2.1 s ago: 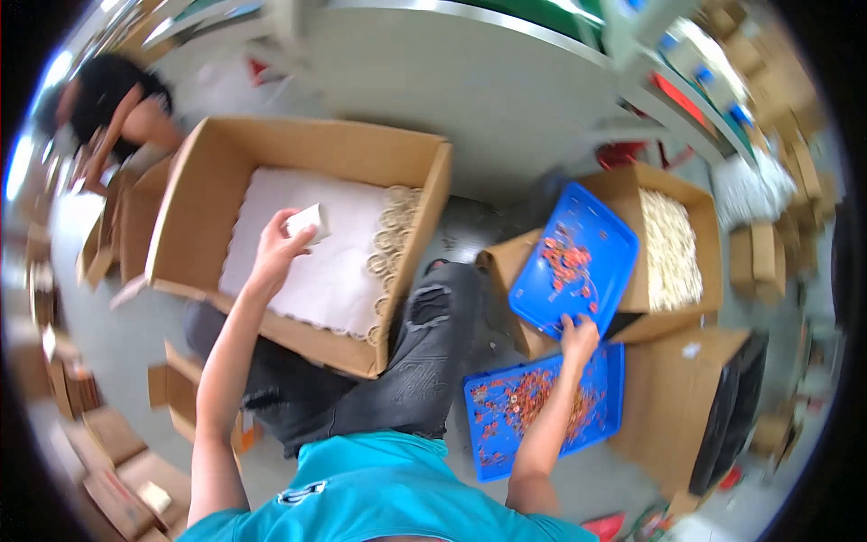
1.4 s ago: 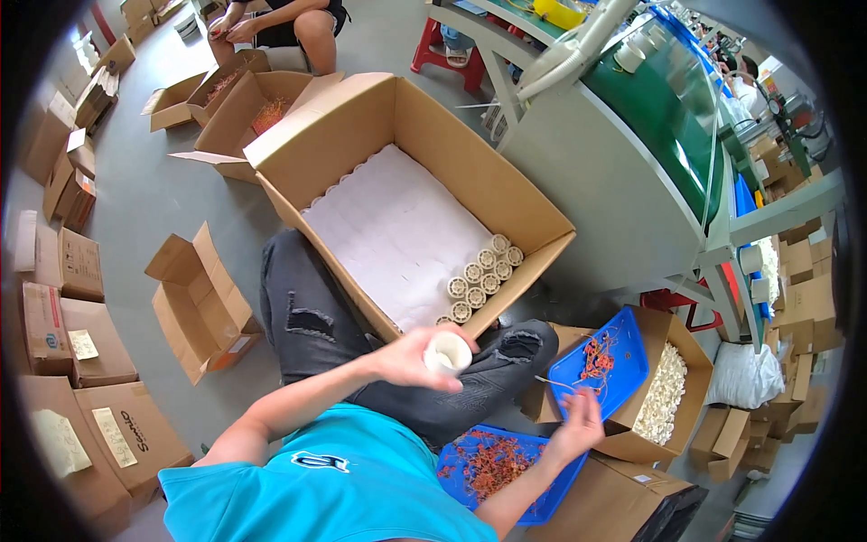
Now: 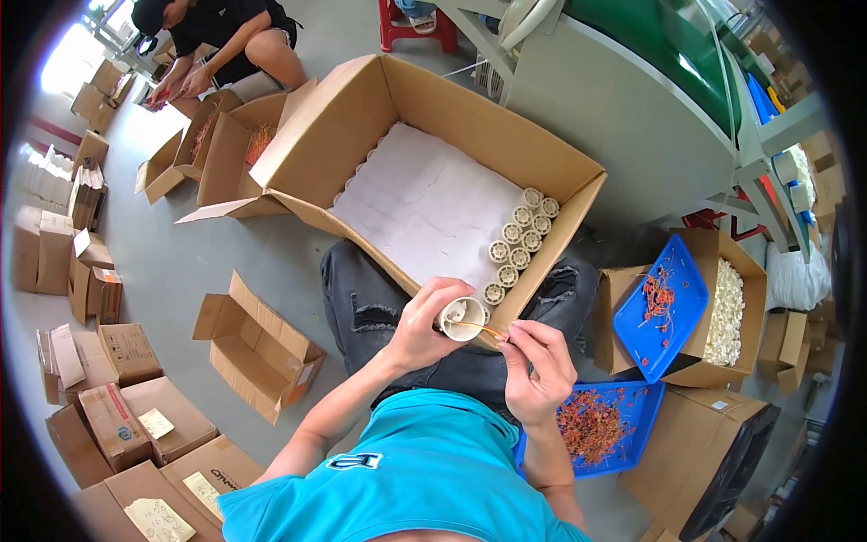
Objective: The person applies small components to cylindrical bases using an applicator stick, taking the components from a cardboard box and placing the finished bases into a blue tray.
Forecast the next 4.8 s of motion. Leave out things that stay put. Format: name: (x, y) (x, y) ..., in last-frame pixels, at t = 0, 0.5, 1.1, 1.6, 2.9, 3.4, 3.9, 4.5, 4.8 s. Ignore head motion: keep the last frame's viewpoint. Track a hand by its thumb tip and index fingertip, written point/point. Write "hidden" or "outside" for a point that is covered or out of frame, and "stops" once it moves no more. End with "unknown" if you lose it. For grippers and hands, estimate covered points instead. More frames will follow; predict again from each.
white cylindrical socket base: (463, 318) (472, 333) (482, 334) (512, 325) (686, 5) stops
white cylindrical socket base: (499, 252) (499, 252) (499, 252) (499, 252) (499, 252) (495, 249) (494, 262) (489, 299) (486, 308)
small red component with wires: (485, 328) (474, 330) (481, 328) (504, 325) hidden hidden hidden hidden hidden
left hand: (475, 329)/(471, 290) (478, 337)/(483, 308) (486, 341)/(489, 311) (505, 334)/(514, 305) (521, 205)/(529, 180) (486, 267)/(495, 231) (499, 280)/(498, 249) (499, 323)/(506, 292) (501, 332)/(505, 297)
right hand: (504, 340)/(512, 328) (466, 336)/(468, 323) (474, 334)/(475, 320) (497, 323)/(497, 311) (519, 351)/(515, 350) (623, 347)/(625, 342) (641, 315)/(649, 315) (645, 317)/(649, 317) (647, 318)/(651, 321)

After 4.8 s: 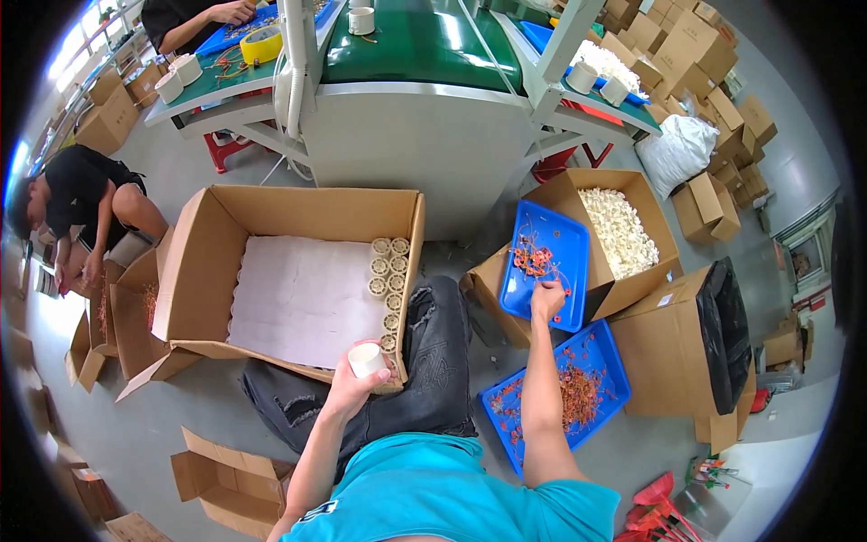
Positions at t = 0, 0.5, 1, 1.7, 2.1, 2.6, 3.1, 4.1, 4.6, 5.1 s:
white cylindrical socket base: (366, 360) (414, 385) (379, 375) (362, 350) (369, 354) (387, 356) (388, 357) (397, 356) (359, 70) (340, 36)
small red component with wires: (550, 276) (430, 359) (408, 344) (403, 354) (400, 353) (397, 355) hidden hidden hidden hidden
left hand: (388, 373)/(381, 344) (413, 398)/(421, 369) (386, 393)/(380, 359) (379, 347)/(360, 326) (380, 354)/(366, 331) (389, 359)/(390, 333) (400, 363)/(394, 336) (406, 364)/(405, 334) (379, 81)/(354, 53) (353, 48)/(335, 22)
right hand: (538, 282)/(543, 282) (442, 358)/(437, 350) (420, 348)/(417, 332) (416, 359)/(415, 341) (412, 357)/(411, 340) (386, 359)/(384, 348) (388, 362)/(385, 350) (397, 357)/(395, 340) (566, 290)/(574, 285) (569, 300)/(569, 301)

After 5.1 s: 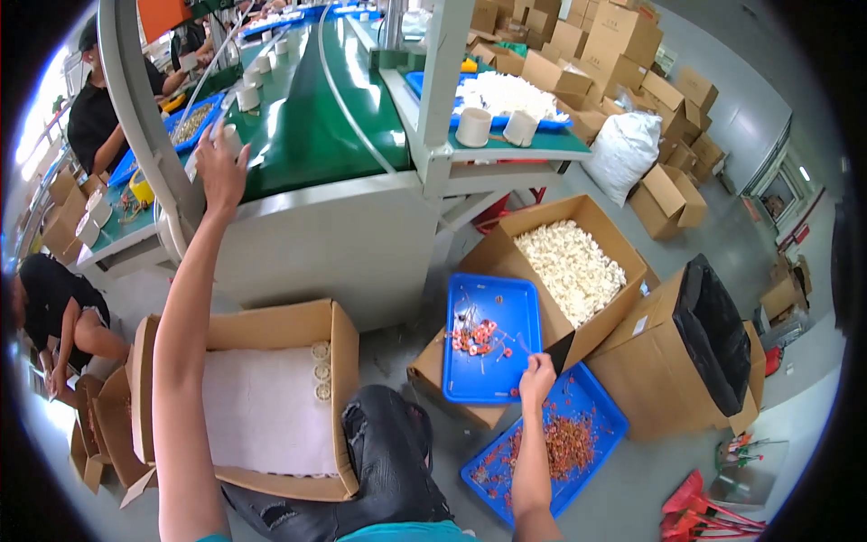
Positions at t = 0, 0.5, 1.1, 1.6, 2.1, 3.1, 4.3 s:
white cylindrical socket base: (228, 140) (240, 92) stops
white cylindrical socket base: (324, 392) (327, 382) (306, 382) (299, 496) (329, 499) (308, 474) (322, 469)
small red component with wires: (524, 348) (537, 384) (411, 406) (332, 470) (345, 459) (331, 468) hidden
left hand: (241, 151)/(215, 129) (327, 381)/(327, 360) (314, 390)/(304, 373) (319, 497)/(298, 474) (342, 506)/(325, 483) (324, 465)/(290, 456) (333, 468)/(320, 450)
right hand: (532, 358)/(533, 357) (543, 397)/(543, 393) (427, 423)/(425, 410) (341, 474)/(330, 463) (358, 452)/(354, 444) (342, 468)/(340, 457) (324, 474)/(318, 462)

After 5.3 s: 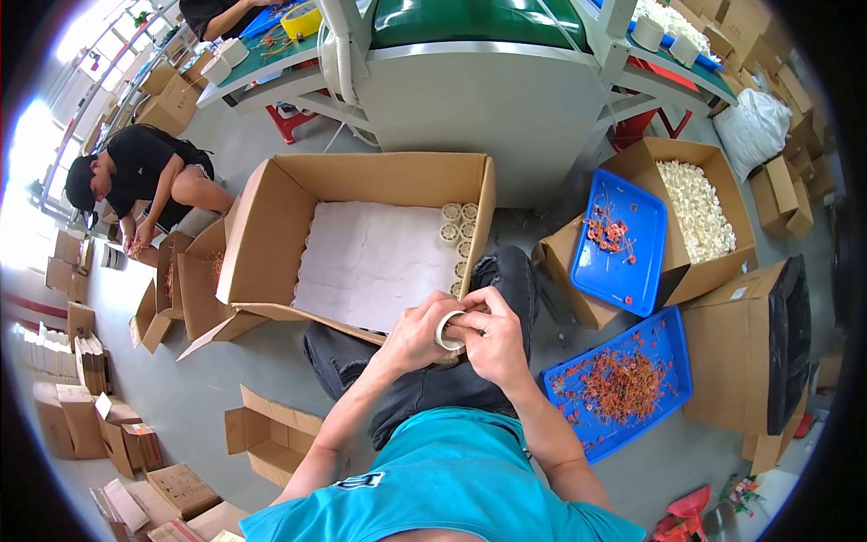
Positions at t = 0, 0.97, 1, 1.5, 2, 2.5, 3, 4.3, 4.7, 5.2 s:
white cylindrical socket base: (451, 331) (405, 22) (397, 10) (372, 2) outside stops
white cylindrical socket base: (448, 233) (448, 233) (448, 233) (448, 233) (448, 233) (442, 238) (423, 222) (434, 326) (407, 305) (417, 309)
small red component with wires: hidden (632, 254) (627, 254) (632, 256) (670, 263) (630, 312) (546, 306) (467, 312) (472, 321) (454, 326)
left hand: (460, 339)/(460, 307) (429, 35)/(399, 2) (429, 23)/outside (393, 10)/outside (454, 241)/(456, 215) (447, 254)/(453, 233) (428, 240)/(416, 222) (432, 326)/(433, 300) (428, 304)/(405, 279) (429, 313)/(419, 282)
right hand: (454, 330)/(450, 317) (637, 259)/(646, 251) (633, 261)/(642, 252) (638, 268)/(644, 258) (672, 275)/(686, 269) (630, 323)/(643, 315) (561, 310)/(570, 295) (483, 327)/(483, 308) (489, 334)/(488, 319) unknown

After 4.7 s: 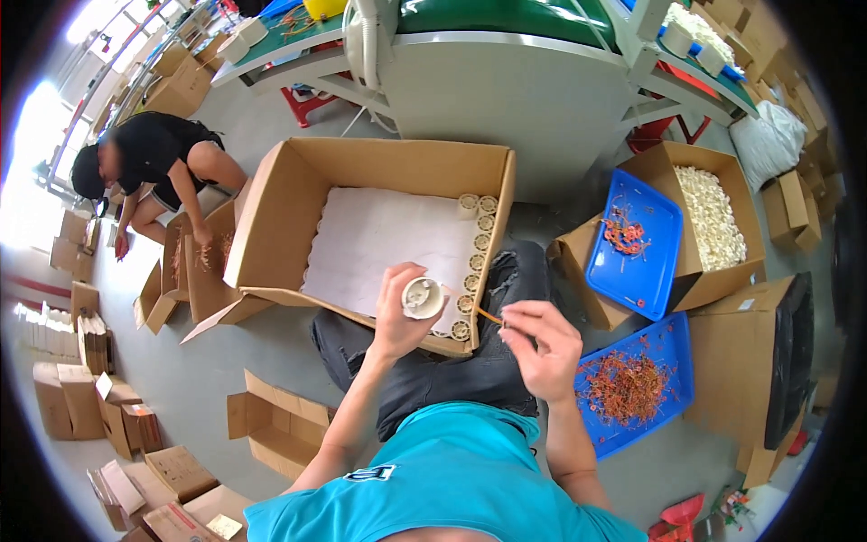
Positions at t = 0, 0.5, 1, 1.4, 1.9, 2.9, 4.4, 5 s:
white cylindrical socket base: (423, 298) (432, 302) (435, 302) (439, 307) (459, 316) (459, 314) outside outside
small red component with wires: (489, 317) (471, 322) (452, 327) (448, 318) hidden hidden hidden hidden
small red component with wires: hidden hidden hidden hidden hidden hidden (629, 238) (659, 232)
left hand: (443, 298)/(421, 272) (443, 306)/(435, 275) (447, 317)/(442, 279) (449, 321)/(449, 287) (464, 328)/(470, 296) (465, 311)/(464, 291) outside (473, 87)/(463, 73)

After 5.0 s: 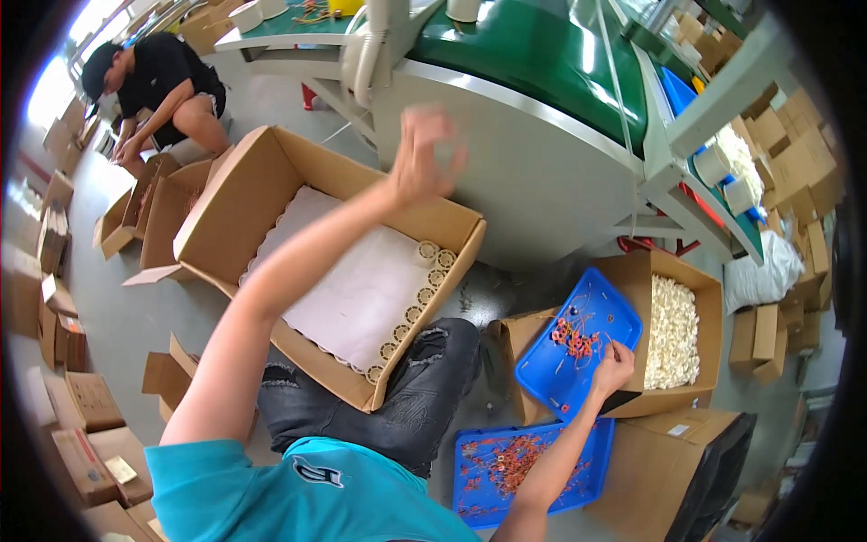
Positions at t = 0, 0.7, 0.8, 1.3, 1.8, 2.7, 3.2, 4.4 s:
white cylindrical socket base: (436, 278) (425, 274) (421, 270) (422, 269) (342, 255) (340, 382) (335, 362) (353, 368)
small red component with wires: (607, 339) (561, 400) (566, 391) (563, 394) (484, 358) (397, 353) (373, 385) hidden
left hand: (457, 140)/(449, 125) (423, 295)/(434, 268) (425, 280)/(428, 258) (423, 275)/(420, 257) (324, 268)/(345, 239) (346, 413)/(359, 377) (371, 377)/(354, 340) (369, 366)/(366, 342)
right hand: (608, 345)/(613, 340) (569, 407)/(575, 403) (573, 399)/(579, 395) (561, 401)/(568, 396) (488, 376)/(492, 361) (403, 360)/(403, 347) (391, 390)/(398, 372) (355, 372)/(356, 359)

